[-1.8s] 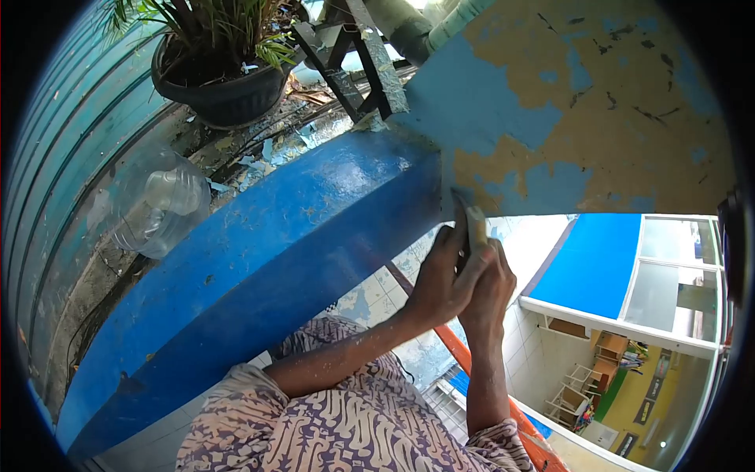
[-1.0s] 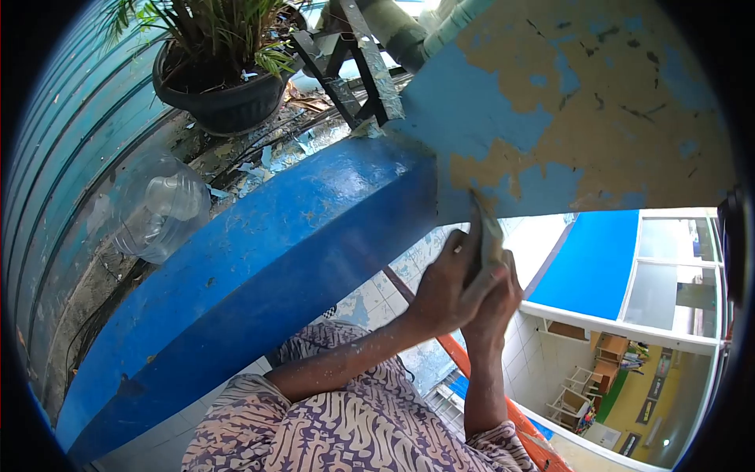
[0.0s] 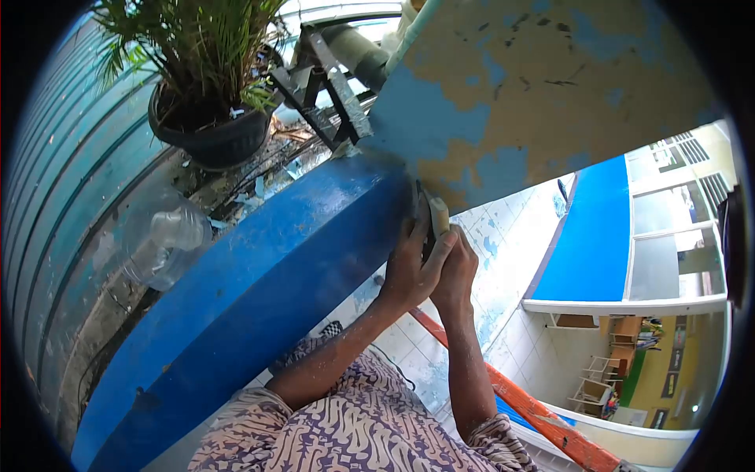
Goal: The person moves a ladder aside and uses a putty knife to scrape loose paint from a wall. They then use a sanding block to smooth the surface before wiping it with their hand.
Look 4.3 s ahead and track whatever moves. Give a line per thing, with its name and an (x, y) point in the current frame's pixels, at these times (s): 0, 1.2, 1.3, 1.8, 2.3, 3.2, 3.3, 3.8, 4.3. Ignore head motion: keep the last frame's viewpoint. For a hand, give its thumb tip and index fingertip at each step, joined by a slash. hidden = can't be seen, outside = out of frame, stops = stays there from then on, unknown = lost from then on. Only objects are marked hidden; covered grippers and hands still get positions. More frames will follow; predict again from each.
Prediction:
wide metal scraper: (433, 215) (462, 258) (466, 262) (467, 262) (475, 258) (477, 246) (478, 247) (484, 233) (491, 235)
left hand: (454, 238)/(435, 206) (415, 226)/(426, 217) (431, 220)/(432, 215) (437, 220)/(440, 216) (446, 210)/(448, 202) (441, 199)/(442, 189) (441, 200)/(442, 191) (449, 192)/(452, 179) (455, 186)/(457, 173)
right hand: (430, 243)/(437, 238) (489, 287)/(475, 288) (492, 290)/(478, 290) (497, 286)/(481, 293) (508, 283)/(492, 288) (515, 269)/(497, 277) (515, 268)/(497, 278) (520, 260)/(502, 266) (529, 255)/(511, 263)

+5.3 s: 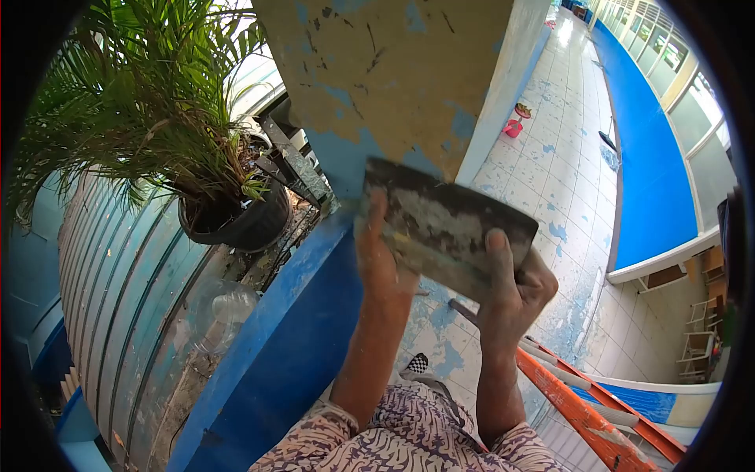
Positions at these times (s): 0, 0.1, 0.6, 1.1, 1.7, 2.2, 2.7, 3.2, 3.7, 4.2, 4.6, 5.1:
wide metal scraper: (448, 230) (437, 199) (449, 294) (506, 287) (449, 251) (446, 244) (415, 234) (432, 243) (440, 251) (439, 252) (429, 249) (415, 247)
left hand: (371, 190)/(391, 172) (356, 164)/(379, 143) (381, 268)/(413, 261) (455, 345)/(446, 318) (475, 289)/(421, 223) (470, 276)/(423, 222) (438, 256)/(419, 228) (445, 268)/(437, 243) (450, 280)/(441, 243) (444, 271)/(438, 243) (436, 267)/(432, 243) (433, 268)/(421, 243)
right hand: (495, 230)/(488, 253) (493, 205)/(485, 228) (463, 343)/(478, 310) (495, 302)/(503, 293) (433, 283)/(446, 262) (434, 274)/(440, 257) (423, 274)/(424, 254) (429, 279)/(429, 263) (441, 281)/(440, 268) (437, 281)/(440, 269) (427, 274)/(434, 265) (420, 272)/(422, 262)

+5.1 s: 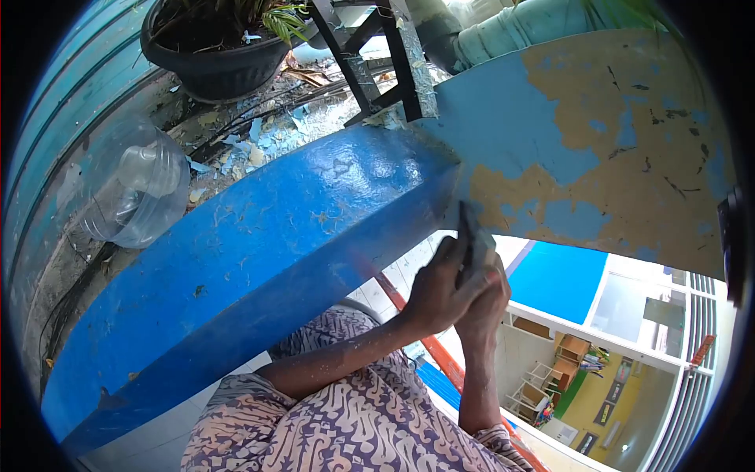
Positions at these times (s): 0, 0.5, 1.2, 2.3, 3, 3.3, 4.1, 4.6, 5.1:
wide metal scraper: (475, 238) (487, 237) (483, 245) (521, 274) (520, 279) (517, 279) (514, 276) (506, 268) (485, 249)
left hand: (495, 276)/(477, 234) (500, 277)/(474, 217) (500, 292)/(481, 235) (532, 315)/(507, 249) (531, 317)/(511, 262) (527, 315)/(507, 259) (526, 311)/(499, 254) (512, 297)/(497, 258) (501, 281)/(481, 244)
right hand: (465, 264)/(472, 255) (465, 259)/(478, 243) (468, 269)/(481, 247) (501, 292)/(515, 273) (504, 299)/(515, 286) (496, 295)/(511, 279) (499, 295)/(513, 272) (492, 282)/(496, 264) (475, 269)/(482, 253)

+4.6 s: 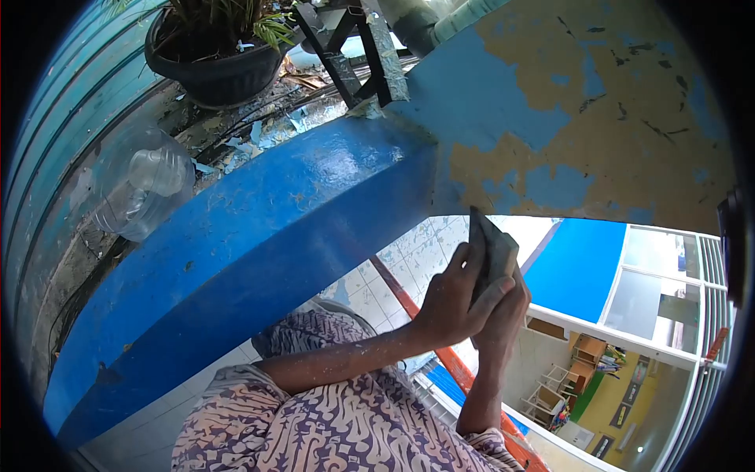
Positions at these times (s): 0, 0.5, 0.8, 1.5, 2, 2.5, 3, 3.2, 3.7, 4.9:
wide metal scraper: (493, 248) (471, 230) (464, 221) (463, 213) (481, 229) (466, 214) (475, 240) (469, 242) (460, 241) (475, 250)
left hand: (501, 278)/(485, 239) (488, 262)/(469, 226) (481, 253)/(461, 212) (483, 252)/(459, 202) (488, 263)/(463, 206) (482, 252)/(455, 188) (483, 269)/(464, 222) (480, 270)/(469, 236) (471, 269)/(456, 236) (479, 286)/(462, 232)
right hand: (479, 263)/(483, 245) (462, 252)/(469, 236) (450, 246)/(459, 230) (453, 241)/(463, 225) (461, 241)/(469, 222) (446, 239)/(463, 215) (462, 258)/(470, 248) (460, 261)/(466, 258) (450, 260)/(458, 248) (456, 268)/(465, 261)

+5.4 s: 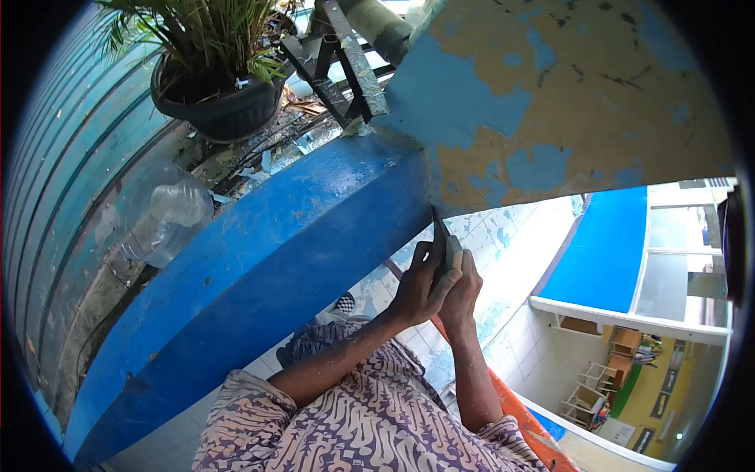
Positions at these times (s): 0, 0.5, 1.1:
wide metal scraper: (447, 244) (465, 281) (460, 280)
left hand: (461, 273)/(440, 226) (464, 260)/(442, 213) (470, 231)/(469, 202)
right hand: (439, 263)/(448, 252) (465, 300)/(468, 295) (456, 293)/(462, 293)

